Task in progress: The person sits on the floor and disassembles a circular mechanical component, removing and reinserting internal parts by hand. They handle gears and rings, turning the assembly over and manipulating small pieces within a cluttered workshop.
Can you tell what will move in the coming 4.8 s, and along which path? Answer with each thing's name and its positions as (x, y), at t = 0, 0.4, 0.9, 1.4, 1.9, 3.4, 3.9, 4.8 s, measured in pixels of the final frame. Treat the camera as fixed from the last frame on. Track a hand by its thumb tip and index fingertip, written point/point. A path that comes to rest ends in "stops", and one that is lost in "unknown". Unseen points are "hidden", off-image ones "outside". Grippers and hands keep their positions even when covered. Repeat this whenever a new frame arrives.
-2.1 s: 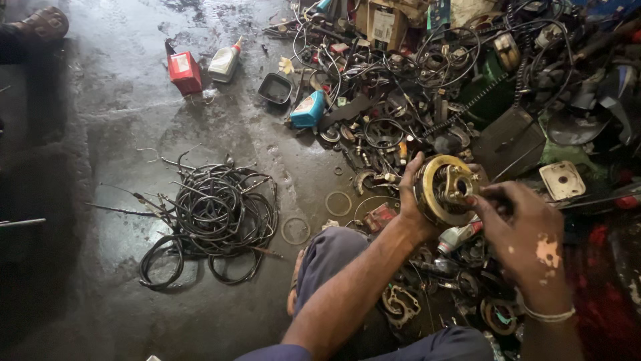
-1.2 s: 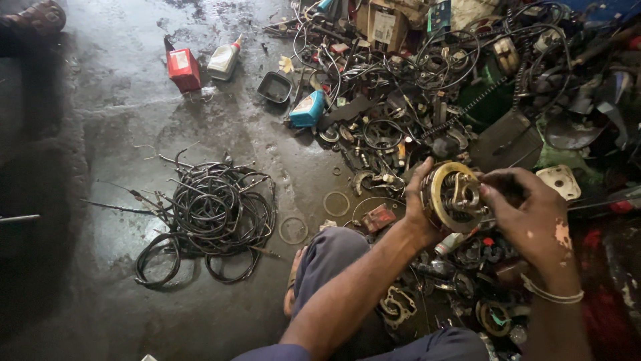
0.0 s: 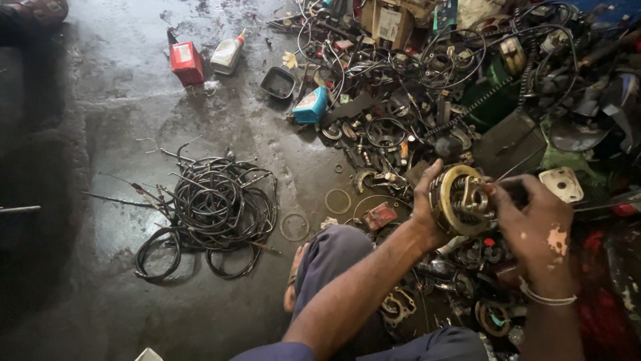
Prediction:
round clutch hub with stacked discs: (449, 201) (451, 202) (452, 203) (452, 204) (456, 202) (458, 207) stops
yellow-rimmed round pressure plate: (464, 200) (466, 201) (467, 202) (467, 203) (470, 201) (473, 207) stops
small square metal lifter plate: (476, 197) (478, 197) (479, 199) (482, 198) (489, 196) (484, 198) (484, 202) (489, 200)
left hand: (434, 162)/(479, 175) (435, 163)/(479, 177) (436, 164)/(477, 179) (439, 165)/(479, 177) (440, 167)/(481, 182) (446, 164)/(483, 178) stops
right hand: (496, 195)/(504, 193) (494, 190)/(502, 185) (496, 198)/(497, 183) (468, 209)/(491, 184) (472, 207)/(500, 185) (486, 191)/(492, 181) (490, 200)/(490, 186) (487, 200)/(500, 198)

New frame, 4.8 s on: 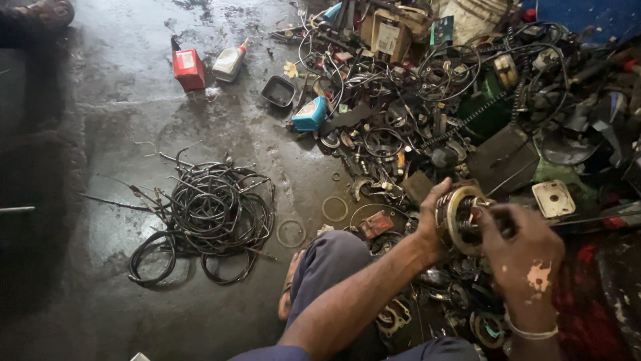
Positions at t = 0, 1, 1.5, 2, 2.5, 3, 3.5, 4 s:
right hand: (481, 211)/(494, 210) (466, 230)/(467, 195) (477, 234)/(492, 191) (490, 237)/(488, 215) (495, 233)/(501, 222) (479, 240)/(491, 199) (478, 239)/(497, 201) (473, 241)/(492, 193)

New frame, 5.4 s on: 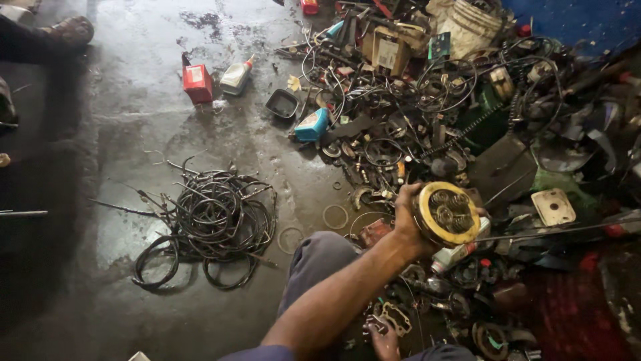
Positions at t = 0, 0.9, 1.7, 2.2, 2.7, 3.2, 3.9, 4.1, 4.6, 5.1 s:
round clutch hub with stacked discs: (441, 217) (454, 212) (444, 186) (442, 188) (439, 190) (436, 191) (433, 189) (435, 189) (445, 190) (449, 192)
yellow-rimmed round pressure plate: (449, 213) (461, 207) (451, 181) (450, 184) (446, 186) (443, 187) (442, 186) (445, 185) (457, 183) (457, 187)
small square metal lifter plate: (454, 210) (464, 204) (455, 178) (455, 181) (452, 181) (450, 182) (450, 182) (452, 183) (464, 180) (462, 184)
bunch of coil springs: (448, 212) (460, 207) (451, 181) (450, 184) (446, 185) (444, 185) (443, 185) (446, 184) (458, 183) (457, 186)
left hand: (422, 183)/(468, 191) (428, 174)/(466, 180) (393, 153)/(456, 151) (402, 157)/(451, 157) (403, 165)/(449, 161) (405, 167)/(450, 161) (407, 167)/(446, 157) (410, 166)/(447, 159) (416, 170)/(460, 167) (411, 162)/(462, 167)
right hand: (365, 312)/(367, 303) (359, 315)/(365, 305) (357, 317)/(359, 308) (356, 318)/(359, 309) (356, 318)/(357, 310) (357, 319)/(360, 310) (356, 319)/(360, 311) (356, 321)/(359, 314) (358, 318)/(358, 311) (394, 308)/(386, 302)

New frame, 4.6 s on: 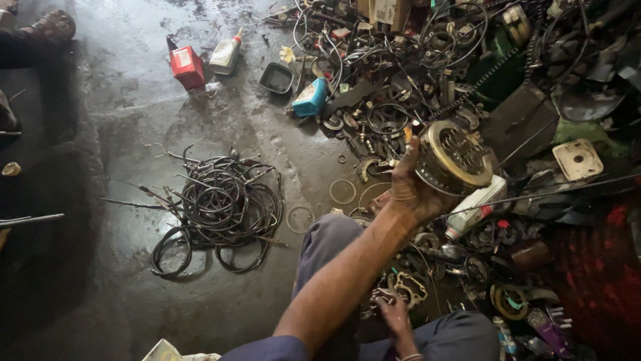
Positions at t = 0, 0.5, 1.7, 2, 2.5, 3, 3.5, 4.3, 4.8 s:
round clutch hub with stacked discs: (448, 161) (452, 164) (478, 200) (471, 190) (450, 182) (421, 164) (424, 173) (426, 163) (439, 164)
yellow-rimmed round pressure plate: (460, 153) (460, 157) (493, 197) (483, 186) (462, 177) (429, 157) (430, 169) (433, 159) (445, 160)
small square metal lifter plate: (468, 149) (466, 153) (507, 196) (496, 192) (541, 237) (398, 288) (393, 273) (397, 276) (430, 278)
bunch of coil springs: (461, 152) (460, 156) hidden hidden (464, 174) (433, 155) (434, 168) (439, 157) (449, 155)
left hand: (412, 144)/(464, 134) (407, 136)/(466, 134) (461, 163)/(492, 170) (446, 156)/(483, 173) (423, 149)/(472, 153) (389, 135)/(433, 130) (387, 144)/(432, 149) (395, 133)/(434, 134) (406, 134)/(446, 132)
right hand: (374, 294)/(373, 287) (408, 283)/(401, 277) (490, 213)/(517, 197) (474, 206)/(493, 183) (540, 210)/(542, 211) (408, 277)/(400, 273) (414, 267)/(398, 262) (389, 265)/(387, 265) (454, 262)/(440, 269)

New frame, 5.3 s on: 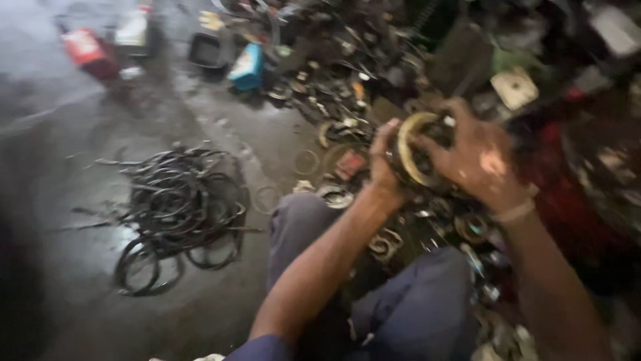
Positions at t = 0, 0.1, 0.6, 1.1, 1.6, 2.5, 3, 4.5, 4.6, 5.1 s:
round clutch hub with stacked discs: (413, 150) (410, 154) (409, 167) (402, 166) (403, 168) (403, 150) (416, 157) (417, 192) (421, 197) (433, 186)
yellow-rimmed round pressure plate: (423, 148) (420, 152) (416, 163) (412, 165) (410, 166) (407, 145) (422, 153) (432, 196) (435, 200) (453, 184)
bunch of coil springs: (437, 140) (432, 146) (423, 163) (434, 159) (434, 157) (473, 198) (450, 198) hidden hidden hidden
left hand: (390, 123)/(428, 123) (388, 129)/(426, 129) (382, 137)/(420, 137) (379, 141)/(415, 141) (380, 140)/(420, 140) (369, 128)/(408, 123) (387, 133)/(425, 129) (401, 158)/(431, 174) (405, 159)/(434, 172) (420, 153)/(455, 164)
right hand: (417, 138)/(442, 109) (415, 137)/(432, 112) (457, 137)/(449, 134) (418, 169)/(435, 146) (432, 157)/(437, 148) (483, 184)/(466, 182) (469, 179)/(456, 190) (404, 228)/(440, 182) (410, 240)/(446, 164) (424, 226)/(454, 144)

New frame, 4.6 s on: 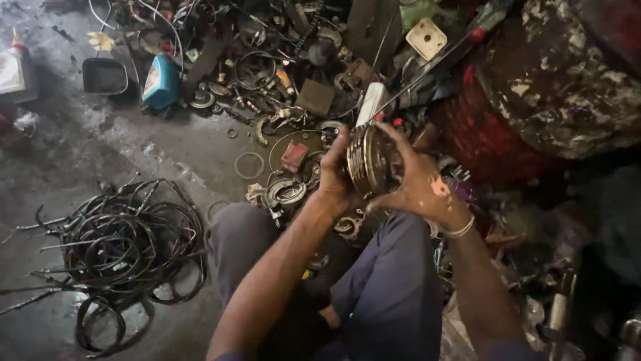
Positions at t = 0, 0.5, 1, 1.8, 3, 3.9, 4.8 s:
round clutch hub with stacked discs: (367, 162) (375, 148) (368, 131) (332, 110) (343, 105) (381, 133) (362, 138)
yellow-rimmed round pressure plate: (381, 161) (384, 152) (427, 119) (334, 230) (342, 223) (211, 145) (257, 160)
left hand: (341, 128)/(374, 133) (354, 118)/(391, 120) (338, 96)/(377, 103) (289, 82)/(335, 71) (305, 76)/(350, 72) (358, 109)/(387, 105) (330, 112)/(378, 107)
right hand: (365, 210)/(381, 123) (376, 192)/(384, 100) (453, 129)/(431, 125) (340, 227)/(339, 231) (349, 221)/(353, 228) (312, 153)/(309, 150) (365, 180)/(383, 129)

